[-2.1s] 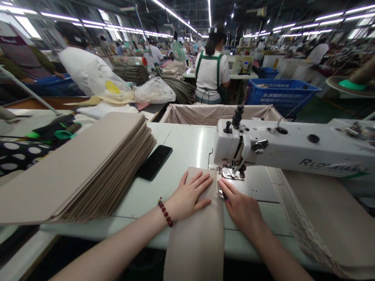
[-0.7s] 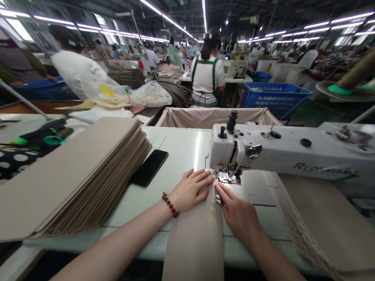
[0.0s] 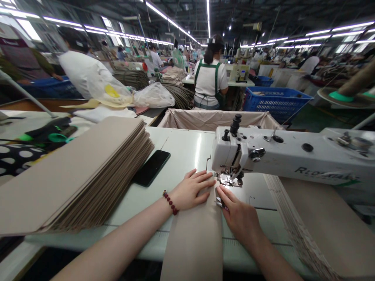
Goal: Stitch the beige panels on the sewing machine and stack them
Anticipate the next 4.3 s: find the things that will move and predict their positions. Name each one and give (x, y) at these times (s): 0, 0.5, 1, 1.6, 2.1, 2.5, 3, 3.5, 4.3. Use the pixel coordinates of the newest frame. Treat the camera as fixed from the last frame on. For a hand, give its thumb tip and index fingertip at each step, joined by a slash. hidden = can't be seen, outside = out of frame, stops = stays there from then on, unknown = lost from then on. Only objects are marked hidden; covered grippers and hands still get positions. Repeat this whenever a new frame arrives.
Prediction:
beige fabric panel: (195, 233) (195, 231) (194, 231) (198, 216) (198, 199) (200, 184) (201, 171) (202, 160) (203, 153)

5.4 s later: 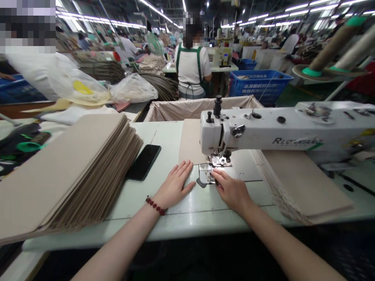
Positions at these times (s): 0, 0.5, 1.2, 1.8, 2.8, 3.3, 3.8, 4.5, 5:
beige fabric panel: (192, 141) (178, 186) (182, 215) (185, 215) (206, 223) (60, 161) (67, 161) (58, 168) (58, 168)
beige fabric panel: (299, 176) (299, 176) (299, 176) (299, 176) (299, 176) (299, 176) (302, 179) (213, 234) (194, 212)
thread snips: (216, 182) (218, 184) (269, 238) (247, 245) (266, 233) (323, 235) (314, 222) (220, 269) (214, 182)
left hand: (195, 183)/(195, 164) (173, 179)/(174, 169) (221, 229)/(225, 211) (241, 237)/(241, 241) (171, 220)/(171, 225) (20, 127)/(9, 135) (93, 159)/(70, 141) (219, 237)/(224, 210) (197, 215)/(199, 191)
right hand: (220, 185)/(212, 172) (221, 186)/(212, 174) (267, 244)/(265, 246) (249, 252)/(250, 257) (257, 236)/(253, 234) (311, 243)/(300, 215) (316, 227)/(305, 204) (213, 267)/(207, 262) (219, 183)/(208, 169)

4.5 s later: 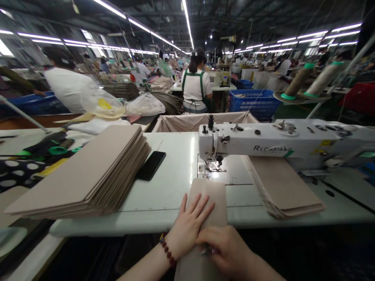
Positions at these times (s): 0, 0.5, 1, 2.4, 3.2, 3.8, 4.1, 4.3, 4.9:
beige fabric panel: (206, 226) (191, 209) (192, 213) (193, 201) (193, 178) (193, 165) (192, 160) (192, 157) (193, 150)
thread snips: (210, 251) (209, 184) (211, 184) stops
left hand: (211, 229)/(216, 205) (194, 210)/(196, 189) (198, 194)/(200, 178) (196, 189)/(201, 177) (196, 188)/(201, 178) (197, 189)/(201, 178) (198, 192)/(202, 178) (200, 190)/(203, 175) unknown
right hand: (204, 249)/(199, 245) (214, 184)/(205, 173) (215, 184)/(206, 173) stops

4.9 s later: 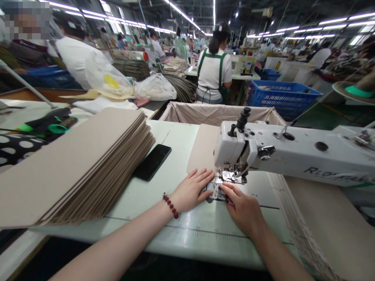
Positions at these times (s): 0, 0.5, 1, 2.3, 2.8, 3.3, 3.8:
beige fabric panel: (204, 148) (205, 149) (206, 149) (182, 238) outside outside outside
thread snips: (227, 201) (228, 201) (226, 197) (259, 276) outside outside outside
right hand: (230, 200)/(221, 186) (230, 200)/(221, 186) (230, 201)/(222, 188) (257, 279)/(251, 270) outside outside outside

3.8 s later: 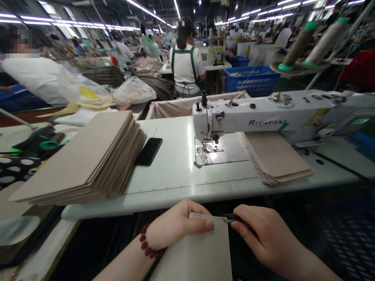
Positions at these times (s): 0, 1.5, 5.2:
beige fabric panel: (196, 254) (209, 243) (83, 153)
beige fabric panel: (274, 154) (274, 154) (210, 196)
thread snips: (233, 219) (268, 203) hidden
left hand: (214, 224)/(215, 227) (189, 217)/(183, 221) (203, 184)/(198, 163)
right hand: (235, 225)/(239, 229) (253, 201)/(253, 210) (212, 224)/(207, 224)

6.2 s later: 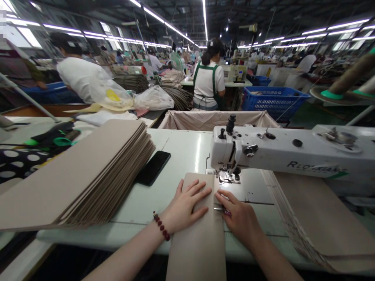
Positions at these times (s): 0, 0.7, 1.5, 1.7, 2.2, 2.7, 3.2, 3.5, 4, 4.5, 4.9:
beige fabric panel: (197, 233) (198, 228) (198, 209) (198, 200) (199, 182) (200, 170) (200, 158) (201, 154) (201, 153) (200, 153) (186, 188)

